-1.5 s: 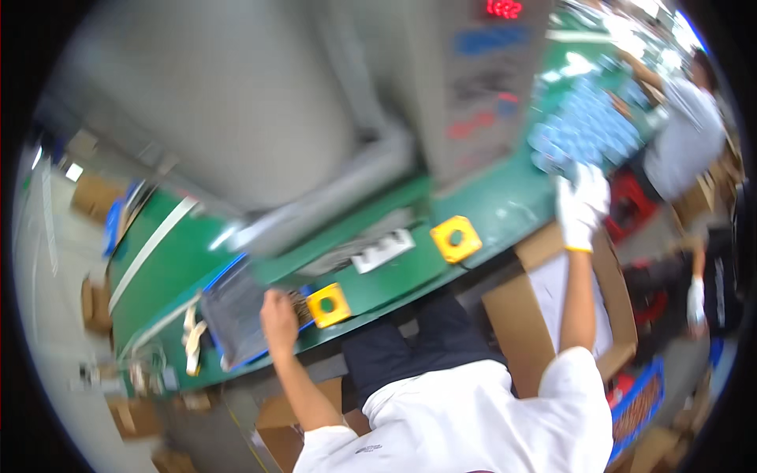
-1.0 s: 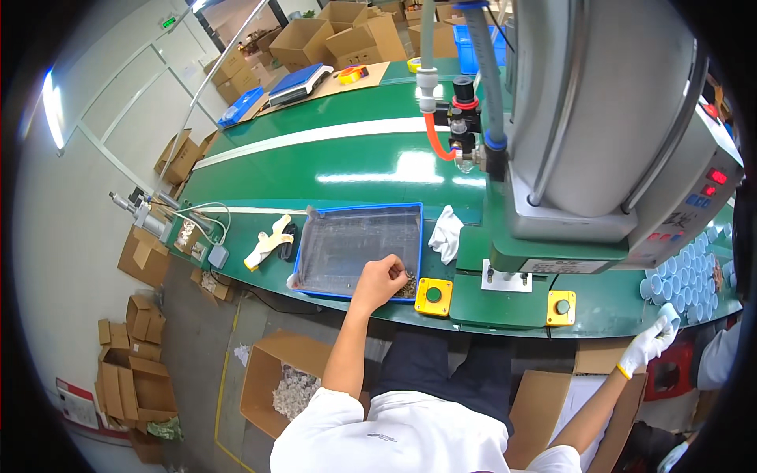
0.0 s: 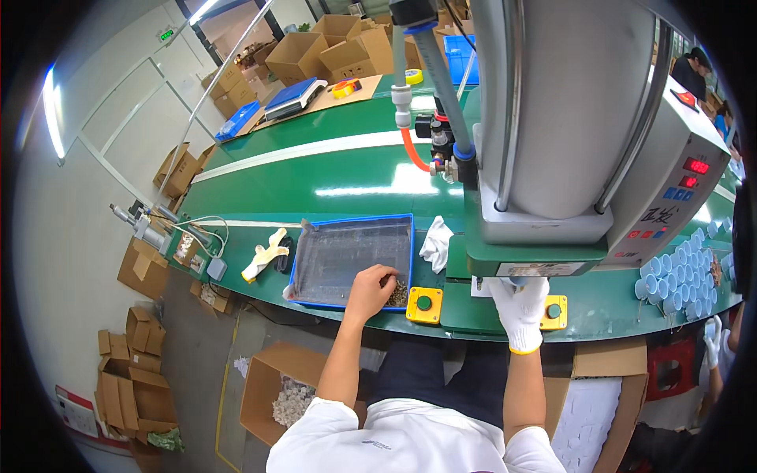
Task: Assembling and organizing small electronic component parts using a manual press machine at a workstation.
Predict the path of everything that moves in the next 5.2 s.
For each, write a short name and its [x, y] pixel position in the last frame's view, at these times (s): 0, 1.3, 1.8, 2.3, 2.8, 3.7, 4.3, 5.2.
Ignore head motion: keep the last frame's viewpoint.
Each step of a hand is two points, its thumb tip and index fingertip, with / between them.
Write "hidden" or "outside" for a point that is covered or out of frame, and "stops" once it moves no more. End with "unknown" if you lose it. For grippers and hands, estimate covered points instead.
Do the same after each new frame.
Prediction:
left hand: [393, 277]/[395, 271] [390, 275]/[391, 271] [390, 279]/[391, 273] [391, 280]/[391, 273] [408, 298]/[409, 293] [443, 280]/[441, 280] [438, 288]/[436, 282] [496, 260]/[503, 244]
right hand: [484, 278]/[503, 261] [484, 276]/[497, 271] [480, 278]/[500, 257] [485, 278]/[501, 260] [524, 293]/[544, 276] [568, 293]/[561, 281] [558, 302]/[559, 287] [565, 307]/[568, 289]

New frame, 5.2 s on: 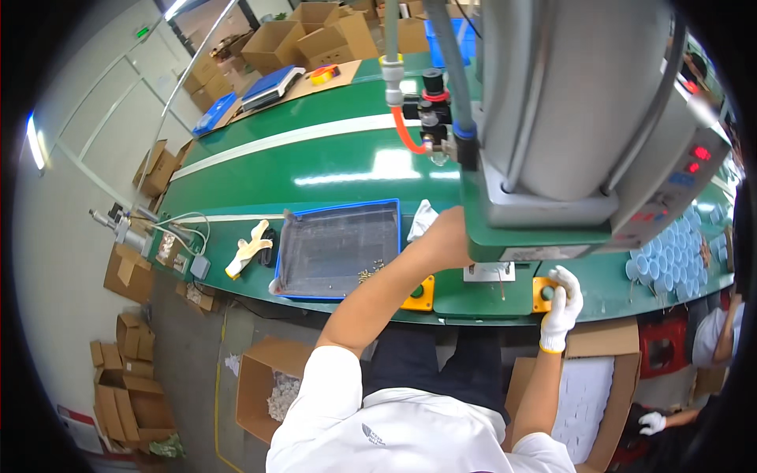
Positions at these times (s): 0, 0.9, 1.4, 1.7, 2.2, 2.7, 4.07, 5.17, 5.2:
light blue plastic housing: [493, 257] [493, 257] [493, 257] [493, 257] [498, 244] [527, 264] hidden [608, 193] [608, 193]
bunch of light blue housings: hidden hidden hidden hidden [645, 261] [645, 261] [638, 255] [577, 258] [578, 258]
left hand: [487, 242]/[494, 227] [385, 266]/[381, 248] [394, 263]/[395, 259] [389, 259]/[391, 256] [390, 262]/[391, 256] [385, 269]/[384, 264] [380, 273]/[379, 263] [377, 273]/[376, 268] [376, 273]/[375, 268]
right hand: [557, 288]/[559, 270] [557, 285]/[557, 272] [553, 275]/[551, 266] [546, 265]/[548, 258] [486, 259]/[537, 213] [497, 254]/[536, 243] [642, 271]/[639, 254] [585, 245]/[592, 232] [588, 244]/[598, 228]

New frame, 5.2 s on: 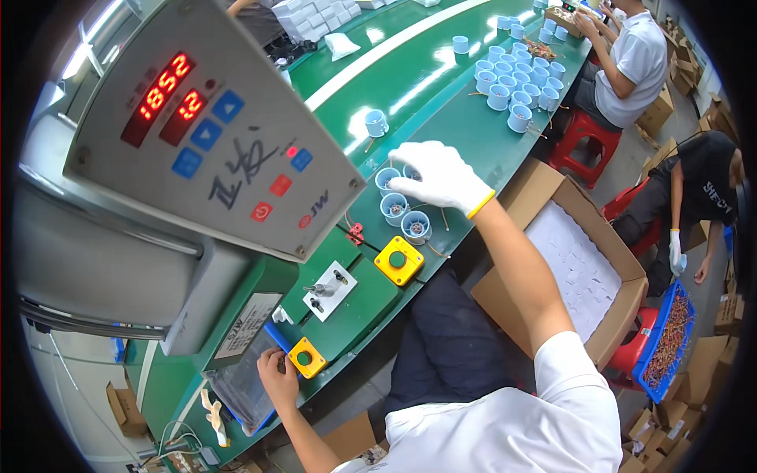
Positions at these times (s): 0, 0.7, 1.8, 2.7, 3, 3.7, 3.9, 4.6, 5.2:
bunch of light blue housings: [402, 200] [382, 200] stops
bunch of light blue housings: [504, 97] [504, 97] [496, 109] [416, 168] [411, 166] stops
bunch of light blue housings: hidden hidden [492, 73] [492, 73] [487, 75] [432, 128] stops
light blue plastic housing: hidden hidden hidden hidden hidden hidden [485, 98] [473, 102] [451, 123]
left hand: [288, 359]/[284, 356] [283, 353]/[280, 351] [279, 363]/[275, 361] [280, 359]/[277, 357] [280, 365]/[276, 363] [276, 365]/[274, 363] stops
right hand: [396, 181]/[396, 156] [380, 185]/[380, 164] [503, 116]/[495, 104] [426, 143]/[422, 125] [491, 70]/[500, 63] [443, 139]/[430, 133] [429, 148]/[421, 141] [492, 108]/[482, 95] [490, 99]/[490, 93]

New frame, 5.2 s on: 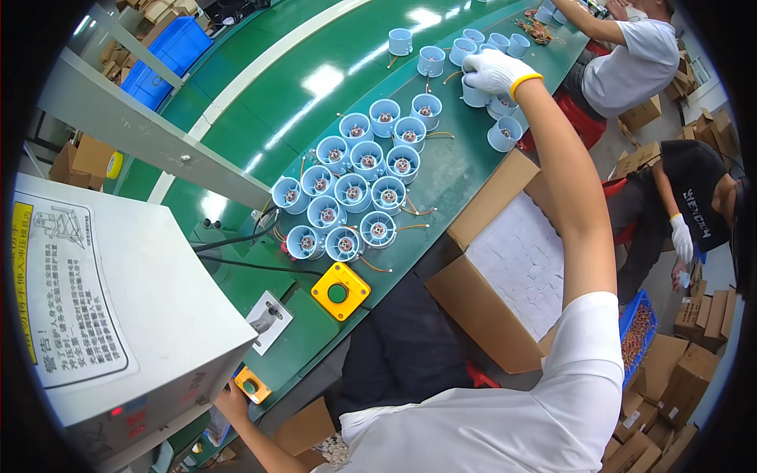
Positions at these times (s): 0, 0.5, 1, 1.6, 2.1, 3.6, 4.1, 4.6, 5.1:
light blue plastic housing: hidden hidden hidden [523, 47] [523, 47] [523, 47] [512, 50] [505, 52] [500, 53]
light blue plastic housing: [475, 90] [436, 96] [435, 99] [435, 99] [435, 99] [435, 99] [435, 99] [435, 99] hidden
light blue plastic housing: hidden [456, 127] [454, 131] [414, 194] stops
light blue plastic housing: [504, 134] [504, 134] [494, 123] [487, 116] [435, 172] stops
bunch of light blue housings: hidden [445, 61] [445, 61] [445, 61] [445, 61] [463, 113] [474, 124] stops
bunch of light blue housings: hidden hidden hidden [489, 49] [489, 49] [489, 49] [480, 53] [441, 88] [441, 88]
right hand: [471, 79]/[470, 71] [436, 103]/[434, 95] [456, 128]/[447, 113] [484, 124]/[490, 116] [460, 102]/[492, 74] [472, 108]/[459, 94] [489, 49]/[480, 43] [476, 40]/[459, 34] [492, 51]/[515, 37]

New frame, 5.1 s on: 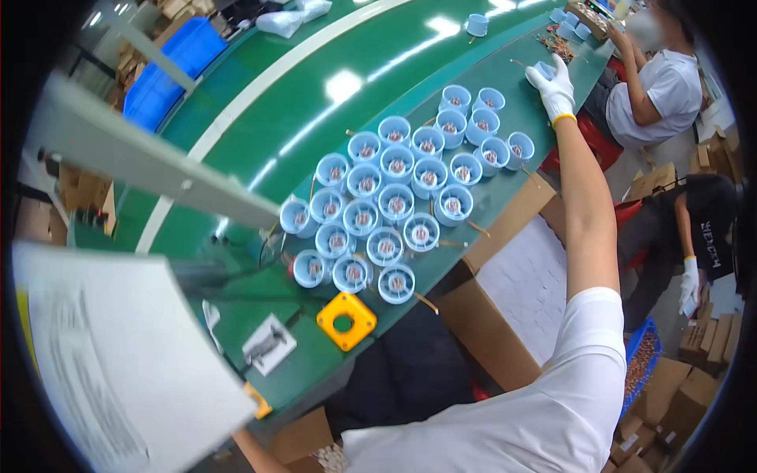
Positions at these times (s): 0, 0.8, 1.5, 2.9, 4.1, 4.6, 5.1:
light blue plastic housing: [542, 74] [232, 390] hidden [243, 362] stops
left hand: [231, 382]/[228, 379] [240, 356]/[238, 353] [269, 380]/[265, 380] [242, 341]/[234, 335] [248, 340]/[241, 327] [267, 367]/[260, 373] [239, 351]/[235, 344]
right hand: [533, 71]/[557, 58] [251, 357]/[230, 330] [355, 317]/[350, 308] [356, 299]/[348, 287] [360, 309]/[353, 301] [347, 319]/[342, 315] [351, 317]/[344, 311]

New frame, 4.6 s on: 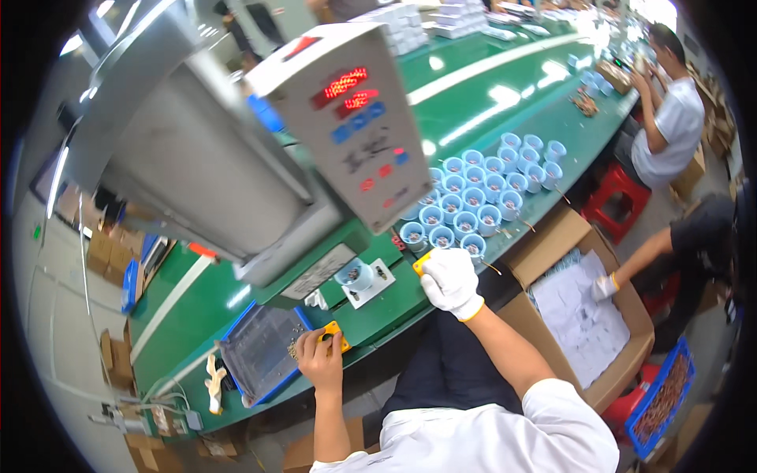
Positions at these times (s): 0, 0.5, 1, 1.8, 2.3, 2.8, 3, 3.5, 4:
light blue plastic housing: [354, 276] [354, 276] [354, 276] [354, 276] [354, 276] [366, 270] [423, 163] [394, 155] hidden
left hand: [336, 335]/[329, 339] [302, 334]/[298, 328] [296, 333]/[295, 330] [346, 261]/[332, 261] [319, 259]/[314, 259] [286, 325]/[288, 334] [286, 329]/[288, 339] [288, 332]/[289, 343] [307, 325]/[306, 335]
right hand: [426, 275]/[424, 268] [429, 273]/[426, 266] [436, 275]/[432, 268] [438, 270]/[434, 264] [433, 268]/[430, 262] [359, 281]/[364, 265] [409, 174]/[420, 161] [392, 159]/[394, 155] [482, 268]/[483, 250]

